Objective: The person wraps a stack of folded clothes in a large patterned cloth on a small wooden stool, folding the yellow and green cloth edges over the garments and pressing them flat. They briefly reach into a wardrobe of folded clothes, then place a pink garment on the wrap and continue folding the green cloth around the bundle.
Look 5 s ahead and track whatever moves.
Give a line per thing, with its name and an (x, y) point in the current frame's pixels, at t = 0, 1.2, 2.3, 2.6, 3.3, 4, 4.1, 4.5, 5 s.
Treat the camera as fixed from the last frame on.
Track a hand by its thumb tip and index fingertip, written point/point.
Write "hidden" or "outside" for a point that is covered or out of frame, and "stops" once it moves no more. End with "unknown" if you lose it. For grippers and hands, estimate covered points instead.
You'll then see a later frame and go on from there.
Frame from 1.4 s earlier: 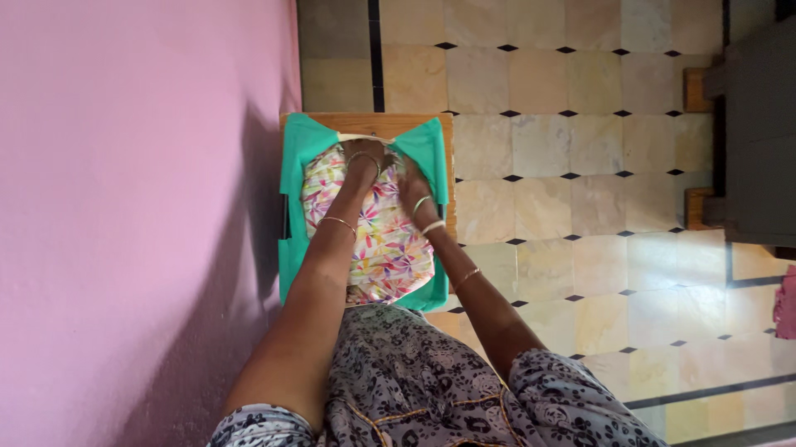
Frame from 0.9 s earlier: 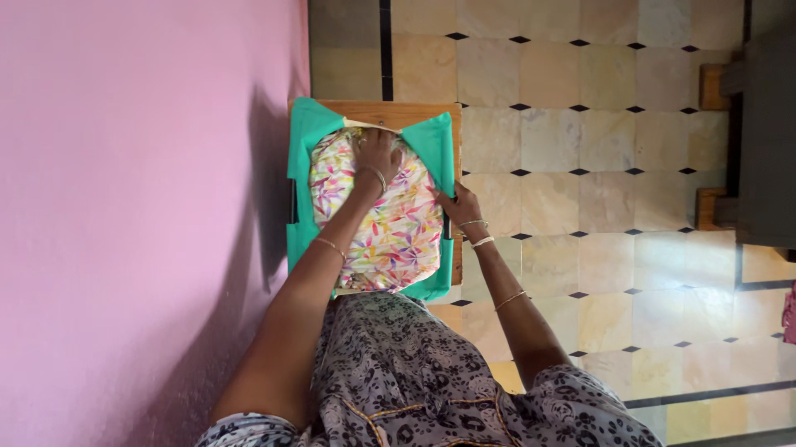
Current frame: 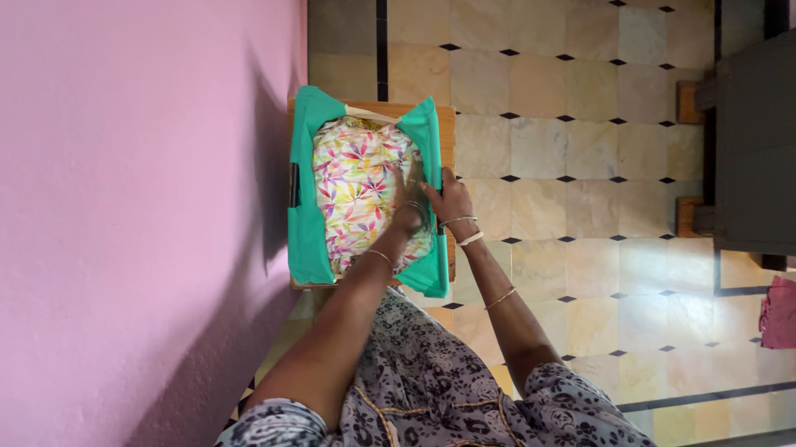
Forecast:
left hand: (428, 207)/(427, 175) (425, 242)/(427, 206) (387, 233)/(421, 209) (392, 235)/(415, 209) (408, 173)/(397, 136) (400, 175)/(386, 137) (398, 177)/(384, 138) (363, 178)/(355, 150) (321, 184)/(290, 177)
right hand: (422, 184)/(440, 183) (422, 177)/(434, 179) (428, 177)/(428, 176) (416, 208)/(418, 203) (420, 207)/(420, 208) (417, 218)/(422, 220) (419, 218)/(421, 217) (417, 208)/(428, 186) (332, 254)/(313, 210)

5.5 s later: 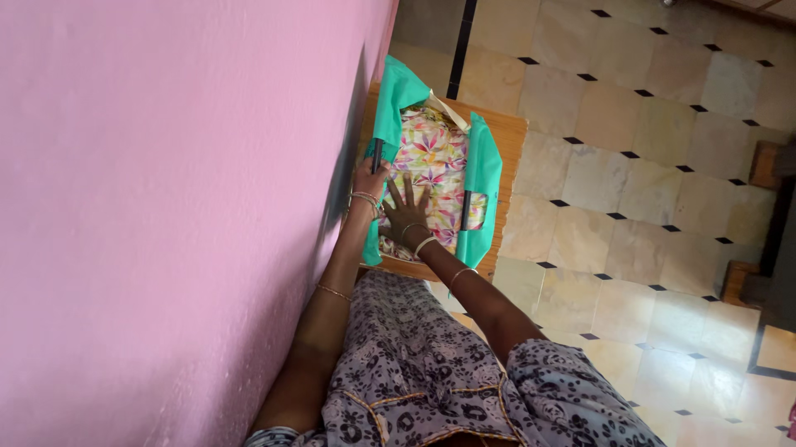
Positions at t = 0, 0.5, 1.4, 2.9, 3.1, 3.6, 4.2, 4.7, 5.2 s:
green cloth bag with black handles: (430, 173) (434, 176) (431, 181) (437, 181) (443, 176) (443, 181) (441, 186) (442, 182) (442, 178)
colorful floral cloth: (427, 183) (433, 183) (423, 193) (436, 190) (440, 187) (449, 189) (442, 195) (439, 189) (440, 183)
left hand: (395, 154)/(392, 155) (399, 158)/(396, 161) (394, 169)/(393, 172) (396, 160)/(397, 158) (396, 156)/(389, 151) (476, 187)/(476, 162) (500, 192)/(492, 143) (488, 248)/(496, 213) (480, 231)/(500, 213)
right hand: (370, 231)/(374, 191) (389, 250)/(382, 198) (389, 136)/(403, 99) (440, 144)/(438, 132) (469, 186)/(487, 168) (501, 183)/(504, 192) (493, 201)/(495, 200) (503, 193)/(501, 195) (504, 194)/(500, 187)

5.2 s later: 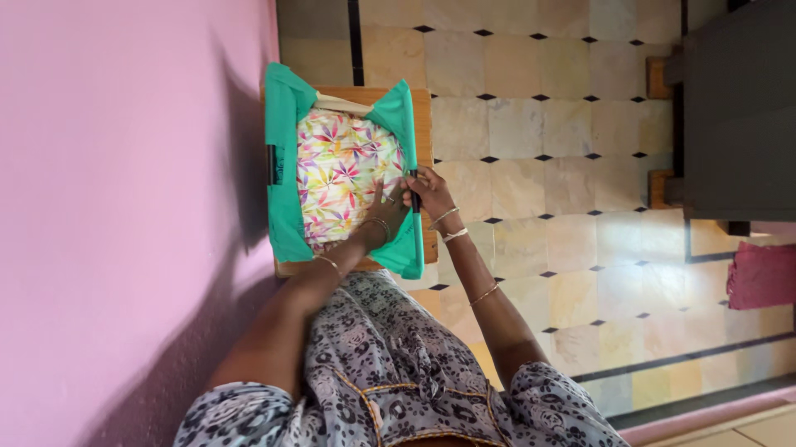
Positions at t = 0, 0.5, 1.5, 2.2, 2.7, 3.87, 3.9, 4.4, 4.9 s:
left hand: (401, 214)/(416, 191) (379, 230)/(412, 218) (320, 223)/(360, 194) (347, 198)/(349, 173) (308, 178)/(278, 169) (304, 173)/(304, 178) (304, 174)/(304, 179) (302, 176)/(305, 180) (317, 181)/(313, 191)
right hand: (407, 173)/(404, 168) (408, 179)/(406, 168) (411, 189)/(404, 182) (404, 186)/(403, 176) (343, 206)/(340, 164) (303, 174)/(305, 128) (300, 173)/(303, 126) (292, 169)/(296, 122) (302, 147)/(307, 103)

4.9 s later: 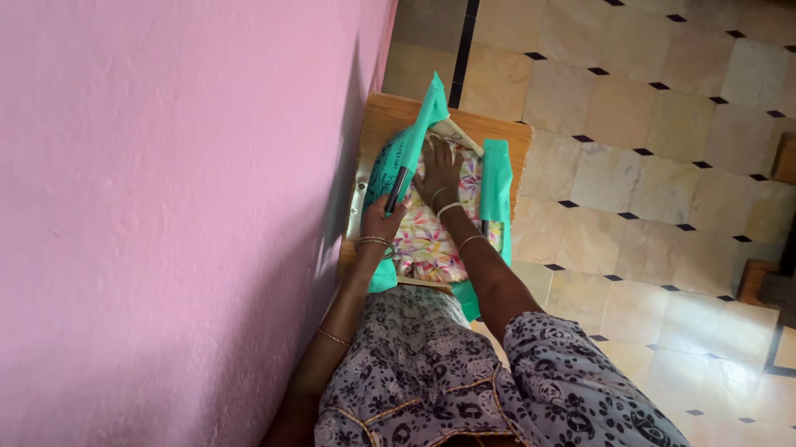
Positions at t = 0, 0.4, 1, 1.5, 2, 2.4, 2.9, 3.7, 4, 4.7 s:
left hand: (408, 199)/(400, 207) (400, 193)/(390, 190) (481, 222)/(479, 189) (496, 197)/(497, 165) (492, 256)/(495, 241) (482, 247)/(496, 228) (431, 272)/(464, 265) (411, 237)/(451, 222) (412, 226)/(456, 212) (391, 207)/(365, 184)
right hand: (402, 164)/(420, 122) (436, 178)/(440, 159) (484, 207)/(493, 218) (493, 223)/(500, 237) (499, 215)/(498, 225) (499, 211)/(496, 222) (500, 207)/(493, 214) (495, 211)/(490, 213) (495, 212)/(492, 215) (422, 229)/(423, 215)

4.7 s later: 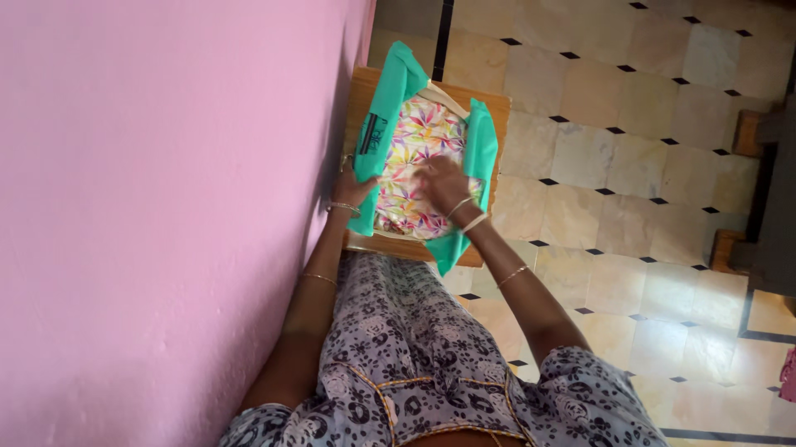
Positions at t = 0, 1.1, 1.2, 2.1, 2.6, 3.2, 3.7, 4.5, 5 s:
green cloth bag with black handles: (422, 159) (424, 160) (427, 161) (427, 164) (431, 159) (437, 152) (436, 153) (438, 156) (430, 147)
colorful floral cloth: (422, 168) (423, 167) (426, 168) (425, 177) (434, 171) (436, 159) (451, 165) (442, 167) (416, 150)
left hand: (382, 170)/(356, 151) (390, 163)/(388, 163) (394, 164)/(391, 163) (397, 171)/(388, 182) (397, 157)/(389, 157) (395, 158)/(382, 141) (437, 183)/(425, 169) (444, 179)/(431, 165) (387, 142)/(373, 129)
right hand: (412, 189)/(412, 175) (372, 220)/(373, 207) (374, 198)/(372, 186) (451, 161)/(462, 161) (481, 159)/(479, 173) (483, 133)/(490, 148) (476, 134)/(481, 146) (443, 164)/(460, 162) (437, 141)/(442, 150)

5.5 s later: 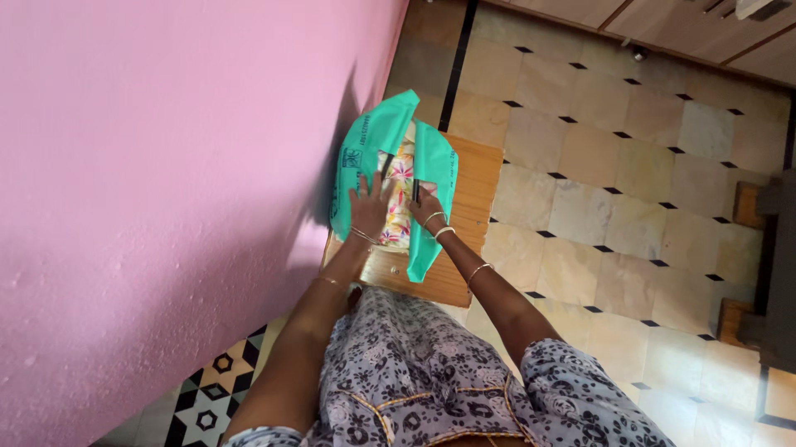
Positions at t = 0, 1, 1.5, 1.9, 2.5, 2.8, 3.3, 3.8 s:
green cloth bag with black handles: (396, 186) (401, 179) (381, 175) (375, 172) (351, 162) (351, 162) hidden hidden
colorful floral cloth: (397, 191) (405, 188) (379, 171) (375, 159) (355, 164) (355, 164) hidden hidden
left hand: (386, 198)/(392, 170) (395, 205)/(406, 177) (401, 172)/(385, 160) (404, 172)/(389, 154) (378, 165)/(367, 167) (451, 92)/(439, 94) outside outside
right hand: (398, 192)/(408, 181) (427, 219)/(429, 198) (551, 265)/(552, 252) (602, 206)/(600, 189) (592, 80)/(583, 66) (605, 17)/(599, 5) outside outside

